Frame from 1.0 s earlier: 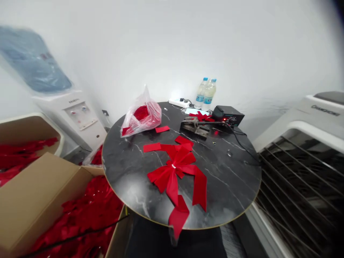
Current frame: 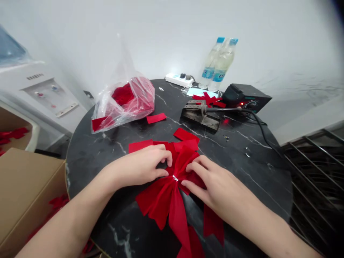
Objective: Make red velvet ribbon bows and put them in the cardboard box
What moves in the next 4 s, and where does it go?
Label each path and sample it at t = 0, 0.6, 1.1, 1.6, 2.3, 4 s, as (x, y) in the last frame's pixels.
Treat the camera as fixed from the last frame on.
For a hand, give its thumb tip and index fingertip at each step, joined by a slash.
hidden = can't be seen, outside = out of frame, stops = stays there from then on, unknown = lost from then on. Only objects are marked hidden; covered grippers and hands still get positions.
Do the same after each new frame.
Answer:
large red velvet ribbon bow: (175, 178) (173, 180) (199, 188) (209, 126) (140, 186) (162, 189)
small notched red ribbon piece: (185, 189) (185, 189) (185, 189) (185, 189) (193, 196) hidden
left hand: (168, 173)/(168, 169) (171, 176)/(173, 166) (172, 188)/(161, 173) unknown
right hand: (186, 182)/(187, 178) (160, 189)/(175, 176) (212, 207)/(213, 192) (271, 115)/(253, 118) (198, 193)/(198, 194) unknown

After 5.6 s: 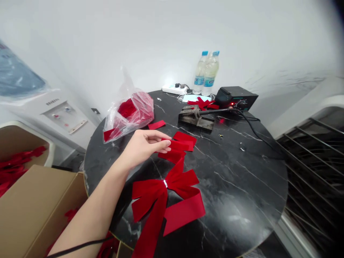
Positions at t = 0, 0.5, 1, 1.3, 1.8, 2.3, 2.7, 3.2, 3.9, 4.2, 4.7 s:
large red velvet ribbon bow: (165, 184) (165, 184) (165, 184) (169, 183) (177, 186) (181, 185) (182, 184) (184, 187) (185, 188) (186, 187) (188, 187)
short red velvet strip: (176, 145) (182, 151) (177, 206) (188, 190) (210, 185) (183, 185) (183, 180) (185, 183) (186, 187) (187, 186) (190, 183)
left hand: (173, 143)/(171, 140) (181, 151)/(181, 147) (162, 185)/(159, 176) (174, 185)/(166, 181) (181, 187)/(172, 177) (186, 191)/(178, 179) (185, 182)/(178, 183) (182, 183)/(176, 179) stops

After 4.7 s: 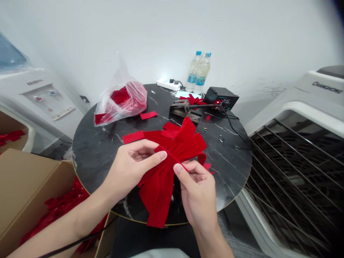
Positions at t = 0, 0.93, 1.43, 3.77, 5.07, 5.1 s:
large red velvet ribbon bow: (170, 158) (170, 167) (167, 164) (161, 163) (156, 176) (156, 175)
short red velvet strip: (171, 156) (171, 166) (167, 164) (165, 164) (156, 175) (156, 175)
left hand: (167, 156)/(161, 152) (167, 164)/(162, 161) (164, 164)/(160, 151) (162, 158)/(161, 167) (159, 181)/(164, 151) (158, 181)/(164, 151)
right hand: (174, 166)/(178, 171) (175, 171)/(180, 172) (172, 165)/(177, 168) (181, 179)/(182, 173) (164, 176)/(162, 181) (164, 175)/(162, 180)

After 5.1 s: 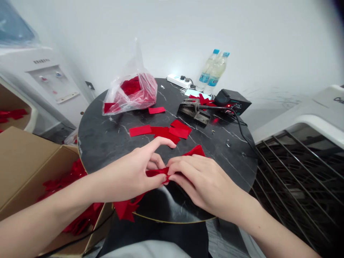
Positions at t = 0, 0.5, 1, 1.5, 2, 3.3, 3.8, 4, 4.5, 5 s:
large red velvet ribbon bow: (166, 173) (170, 164) (177, 143) (175, 144) (176, 144) (169, 135) (170, 135) (170, 134) (168, 131) (165, 130)
short red velvet strip: (166, 172) (170, 163) (176, 142) (176, 145) (176, 146) (169, 135) (170, 134) (170, 134) (169, 131) (165, 130)
left hand: (168, 179)/(176, 148) (174, 170)/(180, 140) (175, 150)/(173, 153) (176, 148)/(176, 147) (175, 149)/(175, 147) (168, 138)/(166, 130) (169, 138)/(166, 132) (169, 139)/(166, 132) (168, 134)/(165, 125) (165, 129)/(152, 118)
right hand: (175, 173)/(172, 179) (173, 163)/(167, 160) (183, 145)/(180, 143) (182, 149)/(181, 150) (183, 153)/(181, 151) (170, 148)/(164, 145) (170, 149)/(165, 146) (172, 151)/(166, 147) (172, 143)/(169, 147) (193, 198)/(191, 200)

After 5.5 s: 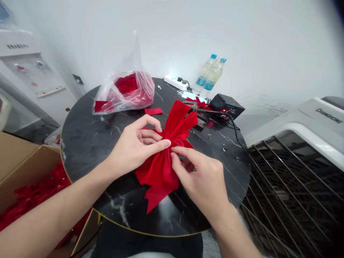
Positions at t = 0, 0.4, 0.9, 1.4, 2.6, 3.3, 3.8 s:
large red velvet ribbon bow: (170, 143) (170, 146) (170, 146) (171, 150) (173, 164) stops
short red velvet strip: (170, 143) (171, 145) (170, 146) (171, 150) (173, 163) stops
left hand: (171, 147)/(160, 133) (171, 150)/(159, 133) (168, 151)/(166, 143) (171, 153)/(171, 150) (171, 168)/(169, 149) (175, 172)/(175, 149) (177, 172)/(174, 151)
right hand: (173, 156)/(169, 151) (174, 156)/(170, 161) (187, 154)/(182, 153) (200, 167)/(197, 173) (180, 167)/(176, 168) (177, 165)/(171, 165) (181, 161)/(172, 166)

